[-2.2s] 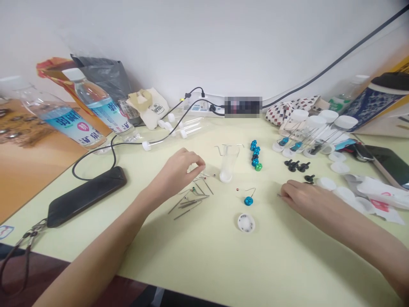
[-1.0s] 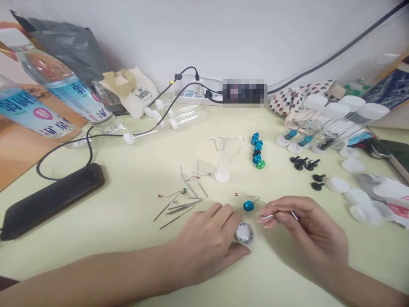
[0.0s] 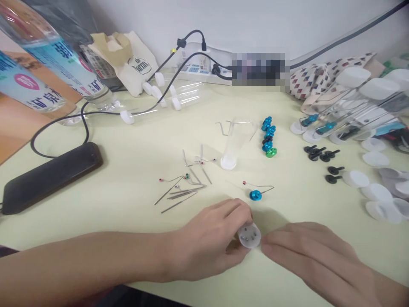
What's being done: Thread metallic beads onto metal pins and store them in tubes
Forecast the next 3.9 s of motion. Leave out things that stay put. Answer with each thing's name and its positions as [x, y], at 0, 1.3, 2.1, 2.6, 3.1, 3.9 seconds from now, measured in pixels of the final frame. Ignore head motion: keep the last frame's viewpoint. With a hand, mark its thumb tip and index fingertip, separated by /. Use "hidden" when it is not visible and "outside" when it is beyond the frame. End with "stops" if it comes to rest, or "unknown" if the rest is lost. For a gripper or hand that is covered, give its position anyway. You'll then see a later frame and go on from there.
white cap of small metal parts: [249, 235] [250, 245] [252, 246] [251, 249] [249, 249] [247, 247]
thin silver metal pin tool: hidden hidden [259, 256] [268, 258] [252, 243] [252, 238]
left hand: [242, 243]/[249, 237] [248, 262]/[248, 246] [252, 264]/[248, 248] [252, 273]/[249, 253] [253, 275]/[247, 250] [251, 271]/[246, 250]
right hand: [305, 280]/[269, 250] [297, 257]/[260, 247] [302, 262]/[261, 252] [271, 239]/[264, 243] [273, 239]/[261, 248] [276, 240]/[265, 248]

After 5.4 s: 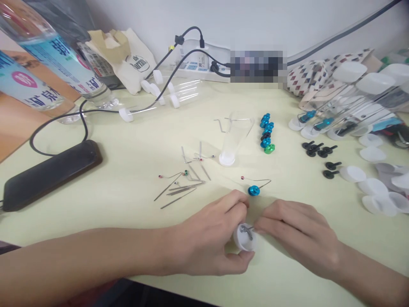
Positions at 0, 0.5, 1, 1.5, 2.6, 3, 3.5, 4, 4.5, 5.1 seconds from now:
blue metallic bead with bent wire: [254, 190] [254, 190] [254, 190] [254, 190] [253, 196] [255, 197] [246, 191] [248, 196] stops
thin silver metal pin tool: [251, 229] [250, 227] [252, 226] [263, 223] [277, 201] [276, 200] [274, 193] [263, 200] stops
left hand: [250, 257]/[241, 240] [250, 256]/[241, 237] [250, 251]/[243, 234] [258, 262]/[250, 229] [254, 204]/[261, 175] [258, 208]/[261, 199] [253, 200]/[249, 194] [254, 207]/[249, 201] [254, 209]/[254, 198] [253, 211]/[253, 201]
right hand: [273, 228]/[260, 233] [272, 227]/[261, 232] [264, 223]/[261, 227] [272, 212]/[276, 222] [287, 197]/[288, 206] [287, 198]/[287, 206] [285, 196]/[286, 203] [275, 204]/[276, 211] [275, 204]/[275, 211] [274, 205]/[272, 211]

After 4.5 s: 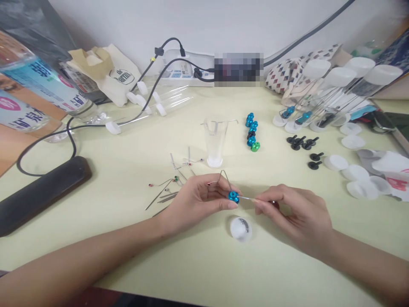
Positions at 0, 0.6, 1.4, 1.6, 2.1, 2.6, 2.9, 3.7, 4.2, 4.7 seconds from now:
left hand: [240, 208]/[240, 197] [240, 210]/[240, 200] [240, 212]/[227, 199] [240, 217]/[228, 200] [240, 213]/[247, 199] [240, 210]/[235, 198] [242, 211]/[231, 200] [242, 213]/[232, 203] [240, 212]/[232, 206] [241, 212]/[238, 207]

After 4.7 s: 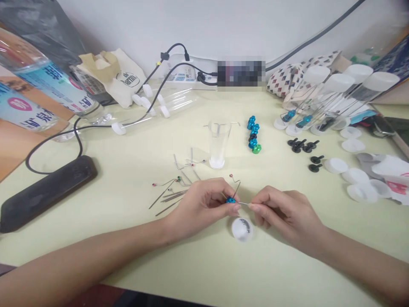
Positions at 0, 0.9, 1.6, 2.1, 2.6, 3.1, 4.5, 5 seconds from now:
left hand: [242, 211]/[240, 207] [241, 207]/[237, 207] [241, 211]/[241, 212] [241, 211]/[240, 211] [240, 210]/[239, 213] [238, 202]/[234, 202] [240, 204]/[237, 206] [239, 205]/[237, 206]
right hand: [256, 206]/[257, 215] [260, 206]/[253, 205] [260, 206]/[255, 208] [259, 207]/[253, 209] [257, 209]/[249, 206] [257, 206]/[249, 196] [257, 207]/[248, 202] [259, 213]/[248, 205]

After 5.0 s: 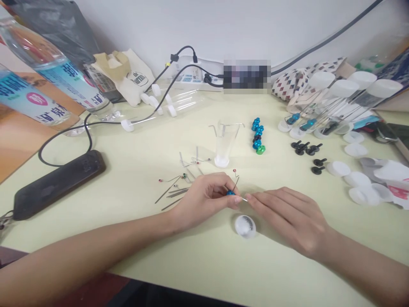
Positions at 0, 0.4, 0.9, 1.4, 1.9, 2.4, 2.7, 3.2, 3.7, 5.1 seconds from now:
blue metallic bead with bent wire: [231, 194] [233, 197] [233, 199] [233, 198] [232, 199] [233, 199] [233, 200] [234, 201] [230, 196] [230, 196]
left hand: [244, 202]/[241, 203] [246, 207]/[243, 206] [246, 209]/[241, 208] [246, 209]/[243, 208] [246, 209]/[242, 208] [246, 209]/[242, 209] [246, 210]/[243, 210] [245, 211]/[244, 212] [244, 205]/[241, 207] [246, 204]/[241, 206]

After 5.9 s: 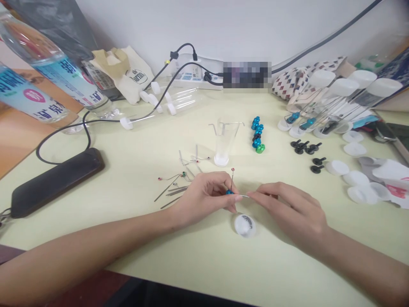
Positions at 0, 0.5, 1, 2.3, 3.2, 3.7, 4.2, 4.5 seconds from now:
right hand: [266, 202]/[254, 200] [263, 206]/[253, 202] [267, 204]/[254, 199] [263, 201]/[251, 202] [261, 206]/[250, 192] [262, 206]/[250, 194] stops

